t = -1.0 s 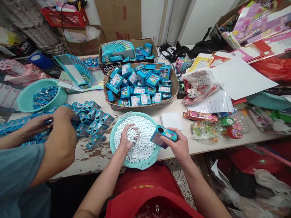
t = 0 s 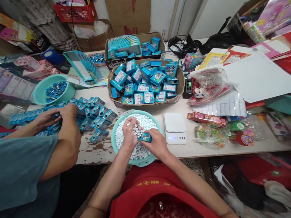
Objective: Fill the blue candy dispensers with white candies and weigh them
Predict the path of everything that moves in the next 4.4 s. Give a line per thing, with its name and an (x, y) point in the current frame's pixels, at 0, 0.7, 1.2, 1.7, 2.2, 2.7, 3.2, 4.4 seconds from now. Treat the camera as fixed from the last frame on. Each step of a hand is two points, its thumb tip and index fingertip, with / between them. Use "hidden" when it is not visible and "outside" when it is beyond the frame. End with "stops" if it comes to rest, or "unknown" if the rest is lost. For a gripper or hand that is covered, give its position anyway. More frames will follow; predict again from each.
blue candy dispenser: (145, 137) (148, 135) (148, 134) (153, 135) (156, 138) (146, 139) (147, 140) (147, 134)
left hand: (136, 118)/(135, 121) (139, 116)/(138, 119) (139, 117)/(138, 117) (137, 116)/(137, 119) (142, 122)/(139, 125) (134, 121)/(133, 126) (137, 120)/(136, 125) (138, 115)/(138, 118)
right hand: (142, 139)/(144, 134) (144, 137)/(145, 130) (143, 137)/(145, 129) (150, 138)/(152, 131) (154, 140)/(157, 134) (143, 143)/(144, 135) (144, 143)/(145, 135) (145, 137)/(146, 129)

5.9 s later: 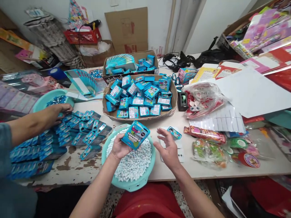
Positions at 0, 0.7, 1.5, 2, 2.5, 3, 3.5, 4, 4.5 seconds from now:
blue candy dispenser: (135, 136) (161, 167) (147, 162) (131, 158) (134, 156) (136, 153) (135, 154) (140, 160) (151, 162)
left hand: (127, 131)/(137, 134) (130, 144)/(130, 144) (129, 140)/(127, 144) (119, 141)/(118, 143) (123, 137)/(123, 143) (123, 134)/(126, 139) (123, 136)/(126, 141) (127, 132)/(130, 133) (138, 141)/(135, 143)
right hand: (155, 141)/(159, 129) (171, 143)/(159, 152) (141, 165)/(146, 157) (128, 162)/(129, 154) (130, 159)/(132, 151) (131, 157)/(133, 150) (131, 157)/(133, 149) (136, 165)/(140, 155) (147, 166)/(151, 158)

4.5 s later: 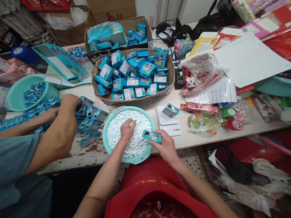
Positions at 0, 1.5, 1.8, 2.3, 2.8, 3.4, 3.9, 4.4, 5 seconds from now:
blue candy dispenser: (152, 137) (133, 132) (135, 131) (138, 130) (142, 130) (175, 134) (201, 143) stops
left hand: (136, 121)/(134, 124) (124, 113)/(124, 119) (128, 113)/(127, 117) (128, 111)/(127, 116) (134, 110)/(135, 114) (136, 115)/(135, 118) (170, 107)/(170, 106) (167, 105)/(171, 105) (138, 116)/(139, 116)
right hand: (149, 140)/(152, 133) (129, 134)/(131, 127) (130, 134)/(132, 126) (134, 134)/(136, 126) (138, 134)/(139, 126) (172, 137)/(174, 129) (198, 143)/(199, 140) stops

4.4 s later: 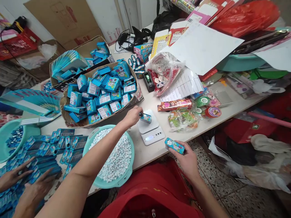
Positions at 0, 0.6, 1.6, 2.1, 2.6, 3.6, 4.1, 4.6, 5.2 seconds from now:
blue candy dispenser: (145, 117) (145, 117) (145, 117) (145, 117) (145, 117) (148, 118) (66, 142) (71, 143) (77, 144)
blue candy dispenser: (175, 146) (176, 147) (171, 147) (173, 147) (169, 150) (167, 146) (148, 122) (145, 120) (145, 120)
left hand: (138, 116)/(142, 114) (109, 138)/(112, 136) (139, 115)/(144, 115) (121, 127)/(122, 128) (114, 139)/(114, 137) (143, 119)/(146, 115) (70, 142)/(59, 142) unknown
right hand: (171, 148)/(174, 143) (172, 148)/(175, 142) (167, 149)/(171, 143) (169, 149)/(173, 144) (164, 153)/(169, 146) (161, 149)/(166, 142) (144, 124)/(148, 119) (162, 128)/(166, 122) (170, 137)/(172, 133)

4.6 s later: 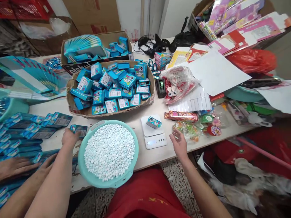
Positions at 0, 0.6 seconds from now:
right hand: (171, 134)/(174, 129) (176, 145)/(177, 141)

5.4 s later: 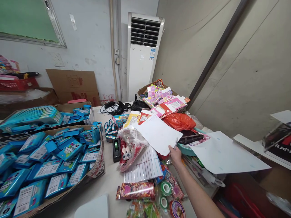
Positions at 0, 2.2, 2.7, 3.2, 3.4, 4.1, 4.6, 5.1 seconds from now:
large white paper sheet: (159, 134) (161, 134) (162, 133) (164, 154) (162, 184) outside outside outside
right hand: (169, 144)/(169, 145) (172, 145)/(172, 145) (172, 143)/(176, 146) (180, 168)/(179, 164) (186, 196)/(183, 190) outside outside outside

